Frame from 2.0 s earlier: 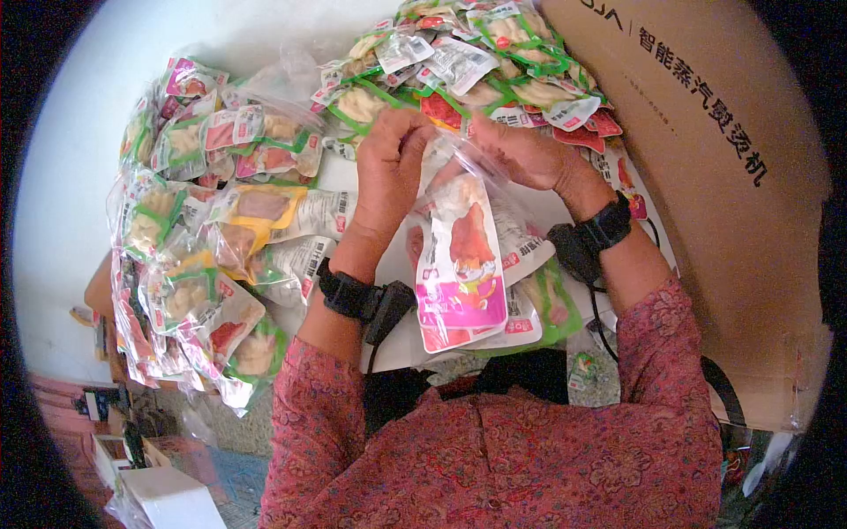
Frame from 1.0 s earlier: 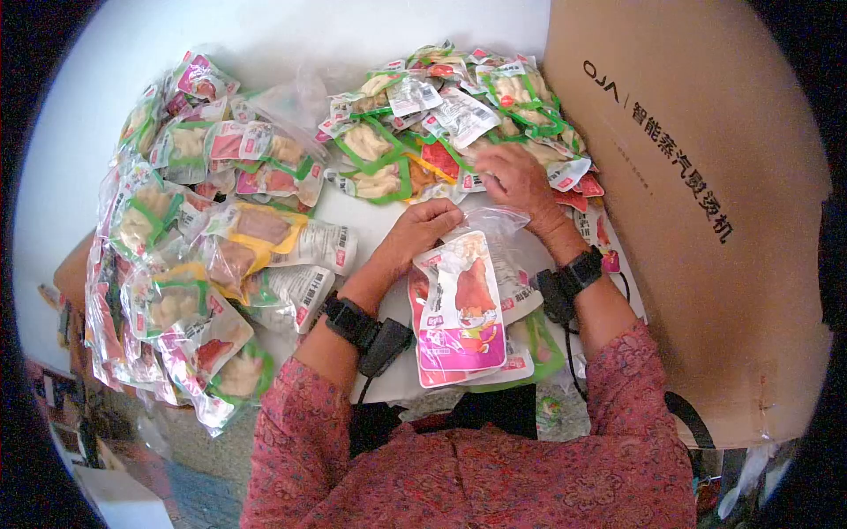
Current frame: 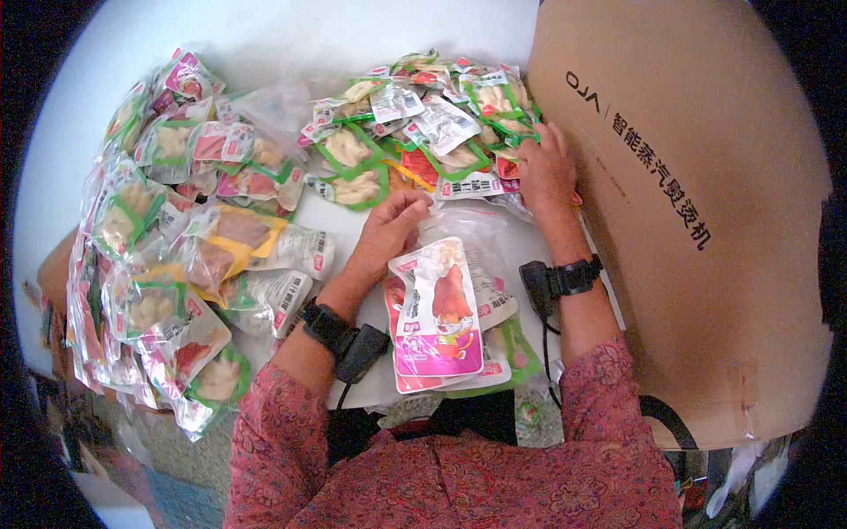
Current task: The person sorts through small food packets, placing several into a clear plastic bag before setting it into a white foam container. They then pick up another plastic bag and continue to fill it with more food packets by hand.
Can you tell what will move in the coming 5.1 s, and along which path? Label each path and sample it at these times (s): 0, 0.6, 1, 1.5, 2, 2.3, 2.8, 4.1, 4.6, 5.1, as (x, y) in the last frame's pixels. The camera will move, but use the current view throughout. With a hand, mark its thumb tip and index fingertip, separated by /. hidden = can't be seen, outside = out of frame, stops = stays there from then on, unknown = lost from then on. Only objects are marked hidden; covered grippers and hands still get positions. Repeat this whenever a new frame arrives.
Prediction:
green packet of pale wing tips: (519, 153) (425, 172) (406, 160) (428, 179) (420, 177) (418, 180) (423, 178) (424, 197) (463, 161) (455, 153)
left hand: (422, 203)/(428, 205) (419, 194)/(428, 191) (390, 185)/(403, 187) (405, 199)/(412, 172) (411, 192)/(418, 194) (393, 181)/(408, 206) (402, 188)/(412, 188) (393, 182)/(413, 203) (438, 213)/(448, 206) (429, 210)/(438, 212)
right hand: (526, 161)/(527, 144) (462, 168)/(460, 170) (467, 164)/(467, 159) (447, 190)/(433, 179) (450, 184)/(443, 163) (445, 192)/(440, 175) (455, 183)/(453, 165) (451, 180)/(447, 178) (486, 149)/(491, 151) (490, 146)/(489, 143)

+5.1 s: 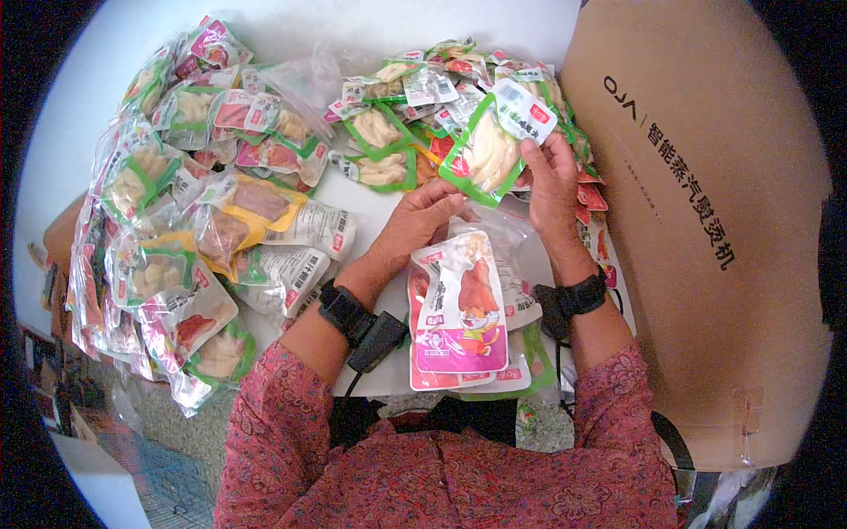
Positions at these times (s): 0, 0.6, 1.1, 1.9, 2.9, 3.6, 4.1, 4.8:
green packet of pale wing tips: (496, 143) (498, 143) (483, 152) (510, 152) (489, 312) (500, 316) stops
yellow packet of brown wing tips: (425, 160) (425, 160) (425, 160) (425, 160) (425, 160) (425, 160) (432, 165) (481, 203)
left hand: (459, 199)/(467, 202) (457, 195)/(461, 198) (437, 180)/(452, 161) (459, 216)/(462, 202) (464, 203)/(466, 207) (465, 207)/(471, 234) (462, 227)/(470, 228) (440, 174)/(463, 184)
right hand: (527, 140)/(526, 137) (526, 143)/(523, 132) (504, 157)/(500, 147) (541, 143)/(541, 124) (493, 175)/(482, 179) (457, 190)/(448, 170) (441, 181)/(436, 133) (509, 175)/(485, 155)

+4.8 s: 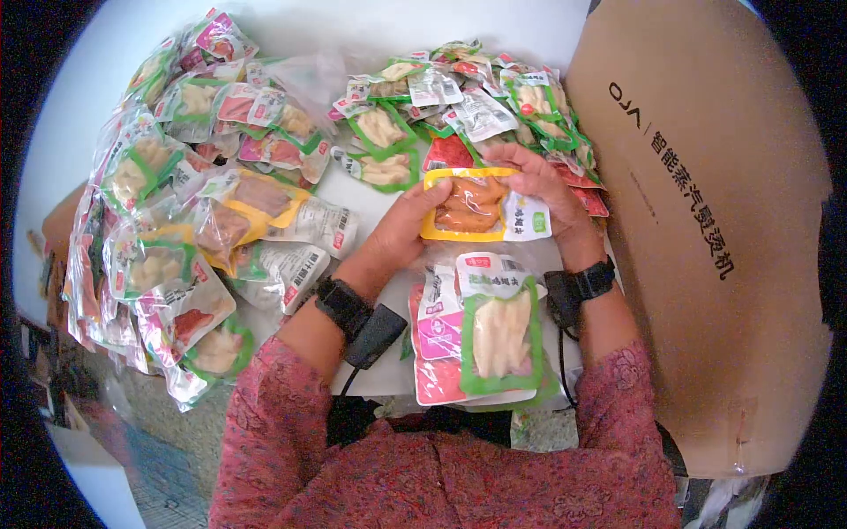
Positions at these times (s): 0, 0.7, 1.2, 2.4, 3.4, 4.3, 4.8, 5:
yellow packet of brown wing tips: (483, 205) (490, 165) (495, 174) stops
left hand: (443, 175)/(466, 186) (456, 200)/(461, 207) (482, 222)/(481, 226) (462, 190)/(476, 205) stops
right hand: (513, 179)/(489, 157) (535, 140)/(525, 126) (542, 135)/(517, 133) (539, 138)/(523, 142) (536, 139)/(522, 146) (536, 140)/(516, 138) stops

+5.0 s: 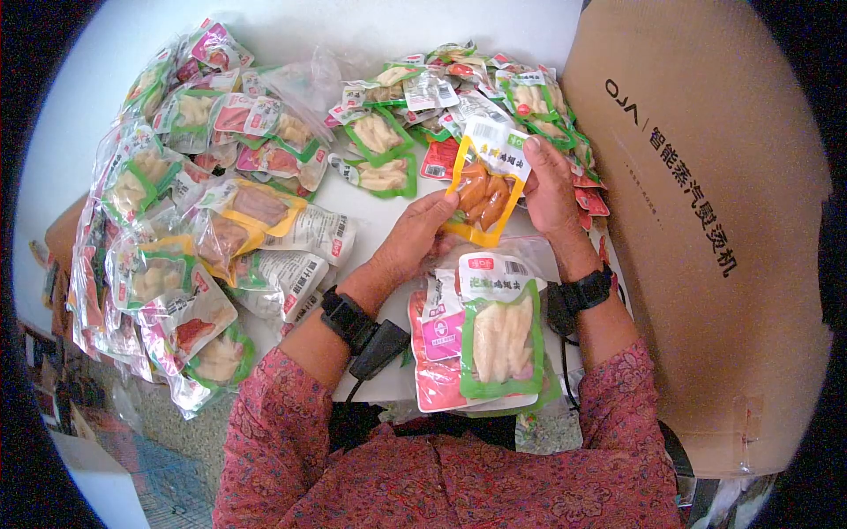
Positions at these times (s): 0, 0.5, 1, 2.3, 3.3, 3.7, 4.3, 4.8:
green packet of pale wing tips: (500, 327) (500, 327) (500, 327) (497, 325) (505, 330) (511, 326) (518, 311) (521, 314)
yellow packet of brown wing tips: (488, 183) (481, 185) (494, 176) (514, 175) (445, 324) (447, 323) (457, 313) (460, 314)
left hand: (458, 195)/(472, 205) (448, 187)/(463, 187) (452, 191)/(470, 205) (468, 221)/(463, 221) (461, 200)/(462, 201) (459, 211)/(457, 213) stops
right hand: (531, 142)/(513, 141) (519, 143)/(502, 124) (520, 147)/(518, 140) (546, 140)/(536, 130) (472, 221)/(456, 245) (477, 175)/(464, 177) (424, 180)/(413, 170) (400, 186)/(402, 164)

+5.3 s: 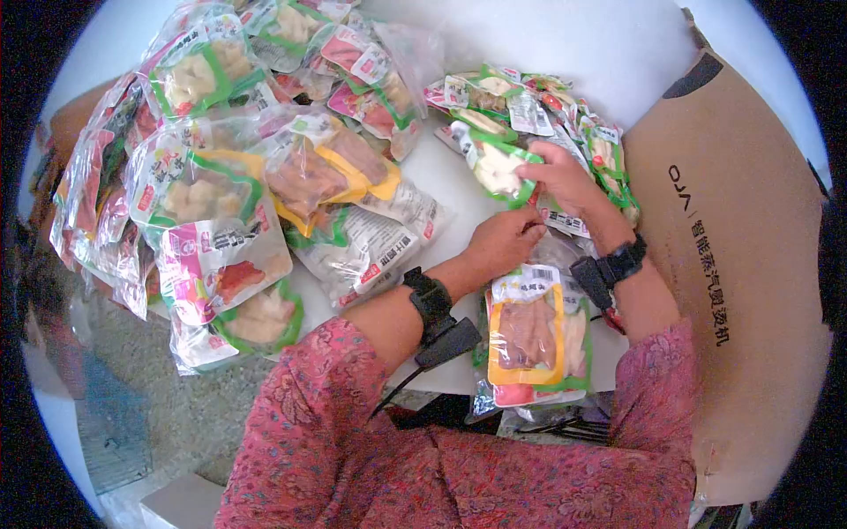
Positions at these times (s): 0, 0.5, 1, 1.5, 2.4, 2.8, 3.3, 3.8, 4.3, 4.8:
green packet of pale wing tips: (494, 165) (545, 221) (568, 216) (559, 211) (559, 207) (559, 200) stops
left hand: (542, 231)/(538, 226) (539, 211)/(542, 200) (547, 207)/(553, 201) (539, 201)/(540, 202) (554, 238)/(552, 240) (548, 214)/(547, 222) (551, 226)/(552, 213) (554, 226)/(557, 203) stops
right hand: (520, 169)/(518, 164) (583, 224)/(578, 205) (595, 228)/(589, 211) (580, 227)/(585, 214) (582, 228)/(586, 215) (580, 230)/(578, 222) (575, 231)/(574, 224) stops

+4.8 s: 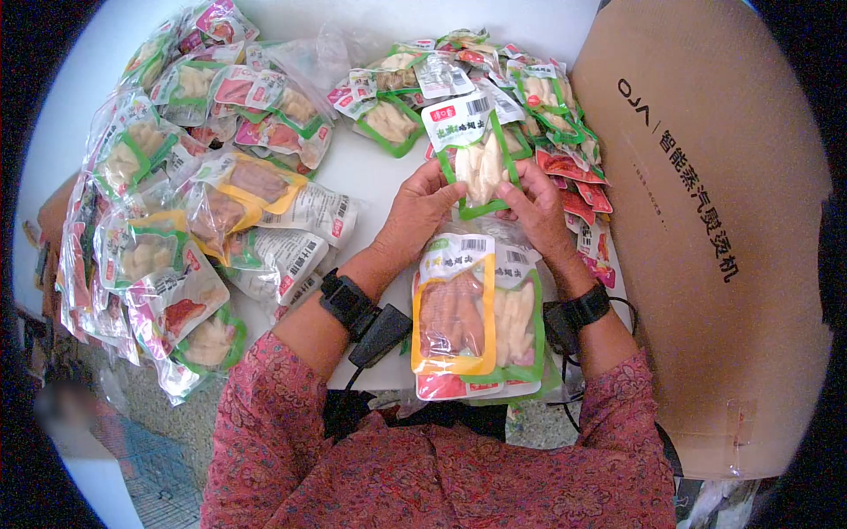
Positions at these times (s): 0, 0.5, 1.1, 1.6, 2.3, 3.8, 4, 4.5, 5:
clear plastic zip bag with food packets: (482, 308) (482, 308) (482, 308) (482, 308) (482, 308) (498, 308) (504, 312) (498, 308) (489, 300)
green packet of pale wing tips: (517, 316) (517, 316) (517, 316) (517, 316) (517, 316) (517, 319) (522, 321) (524, 339) (525, 332)
yellow packet of brown wing tips: (454, 307) (454, 307) (454, 307) (454, 307) (454, 307) (459, 306) (465, 308) (437, 330) (431, 329)
green packet of pale wing tips: (472, 156) (472, 155) (472, 156) (473, 157) (482, 159) (505, 167) (507, 161) (480, 281) (477, 284)
left hand: (469, 185)/(470, 159) (470, 184)/(472, 159) (468, 183)/(471, 158) (469, 184)/(473, 161) (468, 189)/(473, 170) (485, 188)/(488, 180) (492, 192)/(496, 185) (484, 181)/(482, 177) (481, 194)/(478, 200)
right hand: (501, 186)/(501, 180) (500, 186)/(501, 180) (500, 184)/(502, 182) (501, 185)/(502, 181) (513, 177)/(511, 182) (530, 167)/(528, 146) (535, 167)/(538, 143) (521, 197)/(487, 203) (539, 164)/(519, 180)

